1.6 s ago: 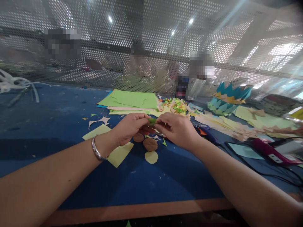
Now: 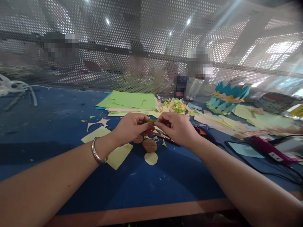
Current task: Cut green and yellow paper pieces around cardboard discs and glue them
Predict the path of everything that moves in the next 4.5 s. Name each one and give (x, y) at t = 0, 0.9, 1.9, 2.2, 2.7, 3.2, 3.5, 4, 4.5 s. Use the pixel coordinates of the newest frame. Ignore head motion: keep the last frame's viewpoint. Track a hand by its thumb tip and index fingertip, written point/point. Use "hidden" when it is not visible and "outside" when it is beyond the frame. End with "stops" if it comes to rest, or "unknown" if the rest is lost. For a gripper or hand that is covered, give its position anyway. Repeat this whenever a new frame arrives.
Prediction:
small green paper piece: (153, 122) (151, 125) (155, 122) (154, 124) (153, 123) (151, 128) (150, 119) (152, 119) (152, 121)
left hand: (158, 124)/(155, 127) (151, 129)/(150, 131) (148, 128)/(148, 128) (148, 129)/(147, 129) (150, 128)/(149, 129) (152, 128)/(151, 128) (151, 120)/(146, 121) (152, 119)/(153, 119) (153, 119)/(153, 125)
right hand: (157, 124)/(161, 127) (157, 126)/(158, 129) (159, 127)/(165, 129) (159, 128)/(165, 130) (160, 127)/(163, 128) (161, 126)/(162, 127) (159, 126)/(155, 123) (157, 124)/(157, 125) (157, 124)/(158, 125)

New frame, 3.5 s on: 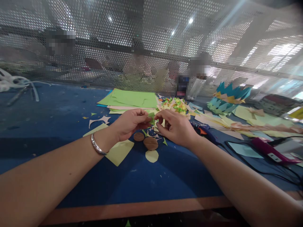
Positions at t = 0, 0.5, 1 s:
left hand: (153, 118)/(148, 118) (153, 117)/(154, 117) (154, 117)/(154, 123)

